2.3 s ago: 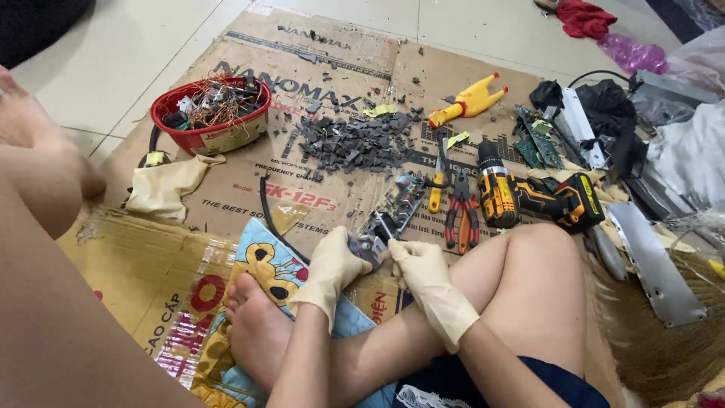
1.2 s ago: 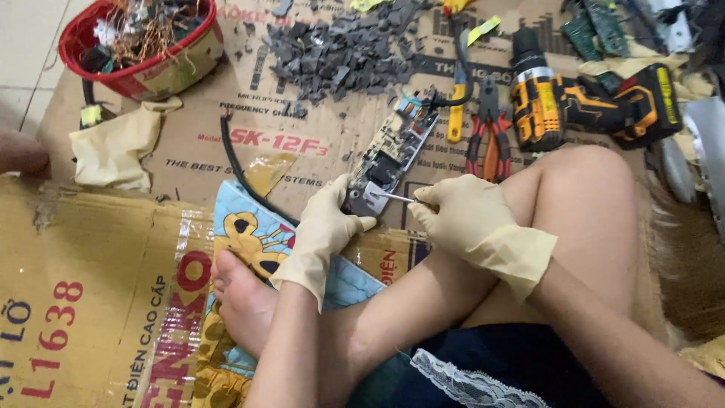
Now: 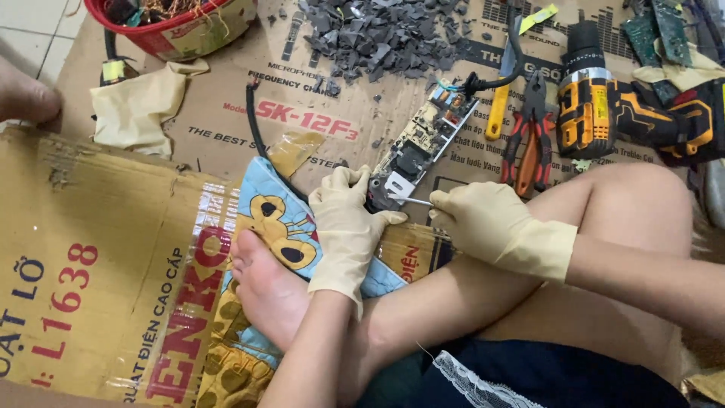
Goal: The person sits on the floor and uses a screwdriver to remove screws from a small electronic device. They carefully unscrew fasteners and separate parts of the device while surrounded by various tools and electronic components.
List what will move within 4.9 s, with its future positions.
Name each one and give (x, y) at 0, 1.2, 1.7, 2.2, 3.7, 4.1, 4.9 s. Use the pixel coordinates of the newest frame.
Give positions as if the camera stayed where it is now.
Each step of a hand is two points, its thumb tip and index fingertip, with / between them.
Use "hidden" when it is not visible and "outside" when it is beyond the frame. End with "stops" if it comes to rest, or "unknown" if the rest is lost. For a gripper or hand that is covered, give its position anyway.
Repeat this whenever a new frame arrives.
wooden-handled screwdriver: (424, 203) (415, 205) hidden hidden (408, 233) (407, 234) (413, 238)
left hand: (406, 225)/(370, 168) (406, 224)/(371, 172) (393, 207)/(372, 175) (393, 219)/(370, 170) (387, 166)/(368, 174) (384, 165)/(371, 176) (308, 114)/(332, 127)
right hand: (441, 218)/(445, 206) (428, 212)/(428, 210) (400, 232)/(401, 229) (395, 215)/(407, 213) (395, 221)/(404, 232) (398, 226)/(406, 230) (400, 225)/(399, 216)

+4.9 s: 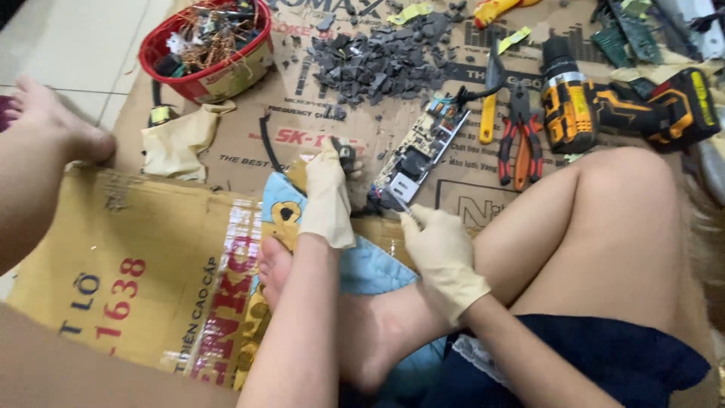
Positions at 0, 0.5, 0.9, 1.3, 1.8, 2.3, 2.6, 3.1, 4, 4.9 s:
wooden-handled screwdriver: (404, 207) (469, 184) (457, 176) stops
small gray-coated electronic component: (346, 154) (403, 149) (404, 164) (395, 185) (402, 187) (421, 171) (401, 183) (390, 188) (383, 189) hidden
left hand: (323, 138)/(344, 148) (393, 137)/(398, 147) (409, 151)/(403, 160) (388, 169)/(392, 182) (394, 187)/(388, 187) (397, 139)/(386, 147) (404, 173)/(390, 182) (382, 168)/(379, 196) (372, 169)/(373, 194) (391, 184)/(384, 203)
right hand: (405, 218)/(404, 212) (440, 181)/(456, 151) (415, 168)/(415, 161) (407, 176)/(399, 179) (399, 192)/(401, 175) (419, 171)/(420, 164) (405, 179)/(400, 168) (381, 199)/(391, 183) (386, 190)/(387, 196) (400, 190)/(402, 207)

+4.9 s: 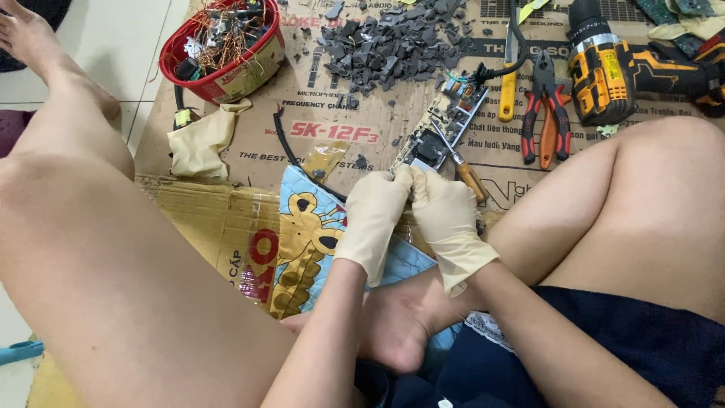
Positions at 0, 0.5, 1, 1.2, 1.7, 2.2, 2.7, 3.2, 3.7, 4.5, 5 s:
small gray-coated electronic component: hidden hidden (409, 176) (408, 177) (407, 181) (409, 187) (418, 187) (423, 178) (444, 158) stops
left hand: (406, 168)/(403, 189) (385, 163)/(389, 185) (406, 170)/(410, 194) (406, 168)/(409, 193) (408, 167)/(414, 190) (419, 167)/(420, 193) (428, 158)/(421, 187) (423, 156)/(426, 177) (434, 154)/(441, 185) (380, 126)/(392, 131) (371, 140)/(366, 146)
right hand: (418, 173)/(423, 191) (423, 174)/(430, 204) (413, 170)/(407, 171) (400, 178)/(405, 177) (417, 170)/(411, 195) (409, 159)/(403, 186) (423, 166)/(432, 194) (424, 150)/(433, 189) (463, 139)/(443, 169) stops

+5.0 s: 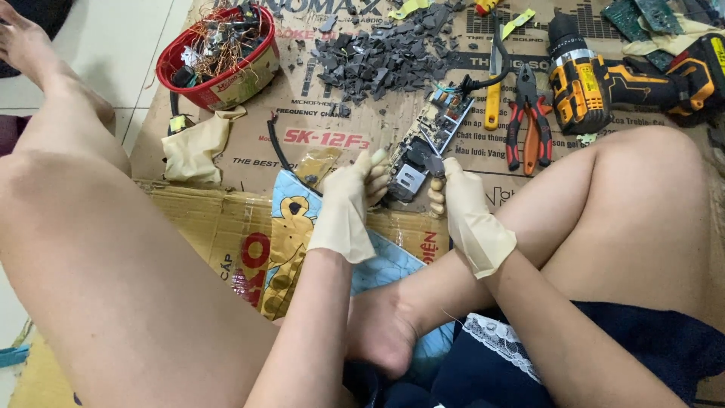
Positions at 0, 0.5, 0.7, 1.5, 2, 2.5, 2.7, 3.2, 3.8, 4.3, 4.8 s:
left hand: (366, 150)/(360, 156) (242, 63)/(255, 77) (324, 152)/(329, 156) (422, 168)/(412, 163) (402, 178)/(414, 165) (411, 178)/(422, 166) (415, 177)/(425, 167) (428, 172)/(442, 161) (448, 168)/(435, 178) (401, 168)/(404, 165) (397, 195)/(400, 198)
right hand: (450, 148)/(438, 179) (450, 156)/(439, 185) (447, 156)/(436, 187) (439, 157)/(432, 161) (410, 173)/(413, 181) (421, 168)/(422, 182) (429, 167)/(424, 182) (437, 161)/(429, 181) (440, 166)/(429, 181) (410, 168)/(405, 180) (403, 187)/(395, 193)

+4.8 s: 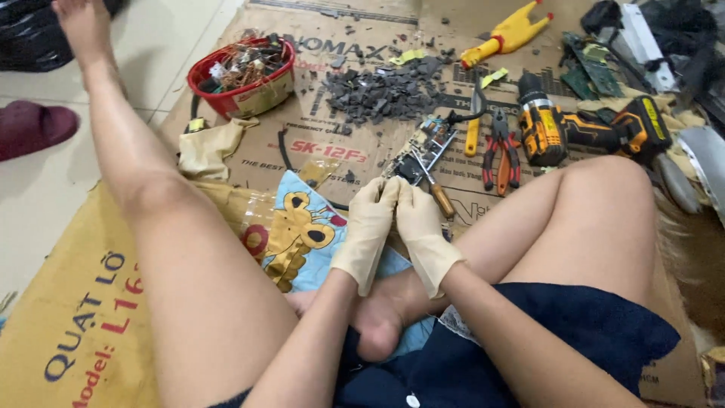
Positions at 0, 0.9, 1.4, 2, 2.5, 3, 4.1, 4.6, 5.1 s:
small gray-coated electronic component: hidden hidden hidden (407, 189) (394, 196) (394, 194) (383, 198) (385, 198) (391, 192)
left hand: (397, 181)/(399, 186) (400, 177)/(398, 193) (403, 179)/(408, 185) (400, 181)/(407, 205) (396, 187)/(403, 202) (373, 202)/(392, 216) (387, 186)/(374, 212) (387, 193)/(374, 208) (387, 173)/(392, 190)
right hand: (402, 178)/(393, 188) (406, 175)/(399, 196) (411, 175)/(399, 196) (420, 173)/(409, 199) (402, 180)/(408, 208) (406, 175)/(393, 192) (396, 183)/(394, 195) (396, 184)/(392, 185) (387, 184)/(389, 194)

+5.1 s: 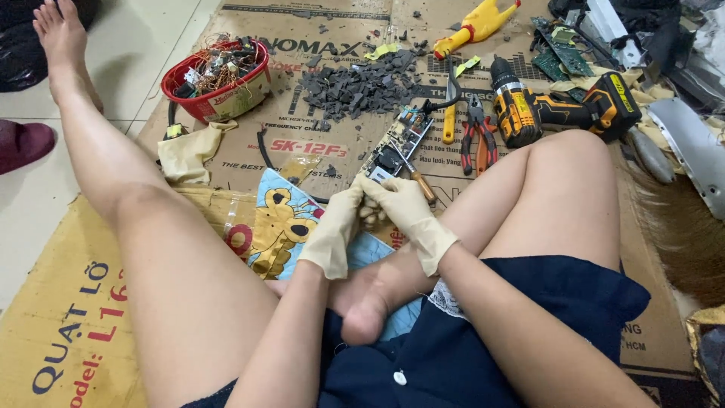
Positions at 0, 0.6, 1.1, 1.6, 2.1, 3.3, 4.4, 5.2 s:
left hand: (365, 174)/(371, 190) (374, 177)/(375, 194) (370, 177)/(377, 196) (377, 184)/(377, 196) (325, 170)/(329, 189) (381, 182)/(380, 184) (350, 177)/(348, 197) (373, 198)/(351, 201)
right hand: (365, 184)/(369, 194) (363, 181)/(370, 179) (364, 183)/(369, 181) (374, 180)/(380, 175) (411, 164)/(409, 175) (382, 187)/(377, 192) (366, 197)/(368, 207) (412, 191)/(427, 185)

